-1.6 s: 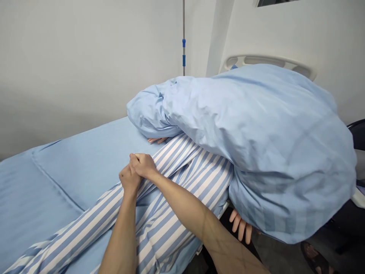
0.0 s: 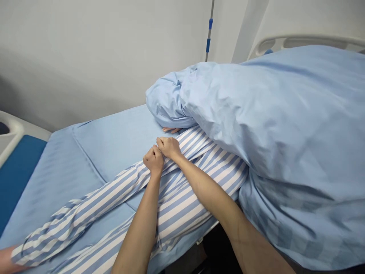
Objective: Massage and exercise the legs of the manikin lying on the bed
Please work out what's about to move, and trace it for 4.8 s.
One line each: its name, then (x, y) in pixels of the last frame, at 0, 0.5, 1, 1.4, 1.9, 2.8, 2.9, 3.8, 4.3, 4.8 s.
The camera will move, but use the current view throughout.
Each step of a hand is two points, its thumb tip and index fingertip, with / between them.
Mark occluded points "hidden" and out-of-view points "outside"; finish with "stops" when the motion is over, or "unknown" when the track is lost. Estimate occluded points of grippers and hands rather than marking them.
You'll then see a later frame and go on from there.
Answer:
manikin's right leg in striped pajamas: (136, 177) (138, 176) (137, 176) (136, 178) (138, 176) (139, 176) (138, 175) (132, 181) (134, 183) (127, 186)
left hand: (154, 148)/(158, 158) (158, 143)/(161, 153) (159, 142)/(162, 152) (164, 138)/(168, 147) (166, 137)/(170, 147) (171, 136)/(174, 144) (172, 134)/(175, 143) (56, 211)/(55, 225) (56, 215)/(57, 226) (59, 205)/(63, 216)
right hand: (158, 141)/(159, 147) (159, 136)/(161, 145) (168, 133)/(168, 141) (167, 133)/(168, 139) (170, 131)/(169, 136) (178, 125)/(177, 133) (179, 125)/(177, 133) (177, 131)/(179, 136) (50, 213)/(63, 216) (55, 206)/(64, 216)

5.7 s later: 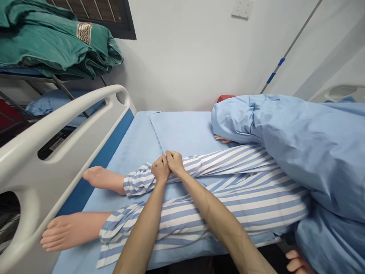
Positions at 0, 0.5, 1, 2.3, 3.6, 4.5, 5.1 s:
left hand: (163, 156)/(167, 164) (165, 154)/(165, 164) (176, 151)/(178, 160) (186, 148)/(187, 157) (199, 144)/(201, 149) (211, 141)/(212, 148) (209, 146)/(211, 152)
right hand: (167, 150)/(170, 159) (177, 152)/(180, 160) (180, 148)/(183, 157) (189, 147)/(191, 156) (204, 141)/(204, 150) (215, 140)/(213, 148) (213, 143)/(212, 150)

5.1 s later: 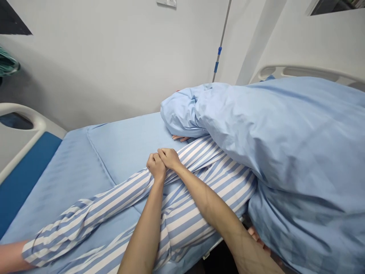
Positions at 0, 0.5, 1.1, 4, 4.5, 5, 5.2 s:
manikin's right leg in striped pajamas: (136, 186) (138, 186) (140, 184) (151, 179) stops
left hand: (155, 155)/(159, 161) (160, 150)/(162, 157) (163, 150)/(164, 156) (175, 142)/(179, 149) (179, 138)/(185, 144) (186, 133)/(191, 139) (188, 133)/(193, 138)
right hand: (159, 150)/(161, 159) (162, 146)/(165, 155) (165, 146)/(166, 155) (178, 138)/(177, 146) unknown

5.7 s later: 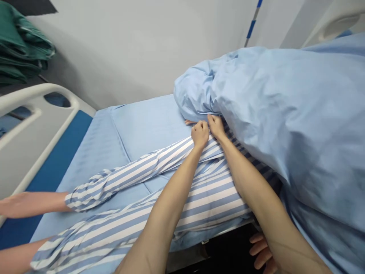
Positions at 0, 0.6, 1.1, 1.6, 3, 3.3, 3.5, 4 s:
manikin's right leg in striped pajamas: (157, 162) (155, 166) (159, 164) (149, 170) (147, 168) stops
left hand: (204, 123)/(207, 129) (77, 173)/(79, 183) (91, 180)/(98, 183) (93, 180)/(100, 182) (96, 164)/(102, 172) (104, 166)/(109, 174) (107, 165)/(110, 175) unknown
right hand: (207, 113)/(210, 123) (206, 120)/(208, 128) (165, 142)/(167, 152) (82, 178)/(92, 186) (98, 164)/(108, 174) (97, 162)/(107, 172) (111, 160)/(118, 170) (114, 155)/(120, 166)

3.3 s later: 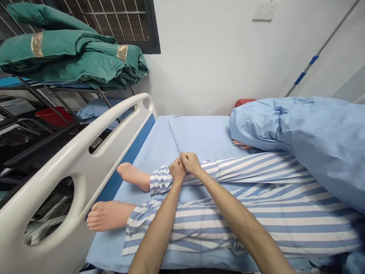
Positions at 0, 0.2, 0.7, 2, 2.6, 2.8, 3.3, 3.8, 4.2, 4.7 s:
right hand: (182, 153)/(185, 163) (188, 154)/(190, 164) (192, 152)/(193, 161) (204, 153)/(203, 160) (207, 150)/(204, 158) (212, 150)/(211, 155) (224, 145)/(224, 155) (224, 147)/(224, 154) (232, 143)/(233, 153) (231, 147)/(231, 152)

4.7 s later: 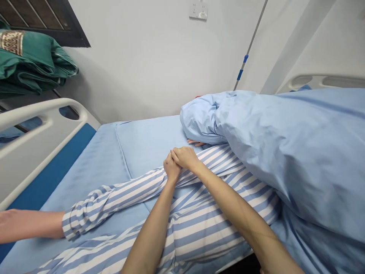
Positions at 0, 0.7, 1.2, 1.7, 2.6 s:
manikin's right leg in striped pajamas: (157, 181) (164, 179) stops
left hand: (174, 153)/(176, 160) (184, 148)/(186, 156) (189, 152)/(191, 159) (196, 145)/(199, 152) (207, 143)/(210, 146)
right hand: (173, 152)/(176, 157) (187, 144)/(190, 153) (195, 144)/(195, 153) (200, 139)/(194, 144) (209, 136)/(211, 145)

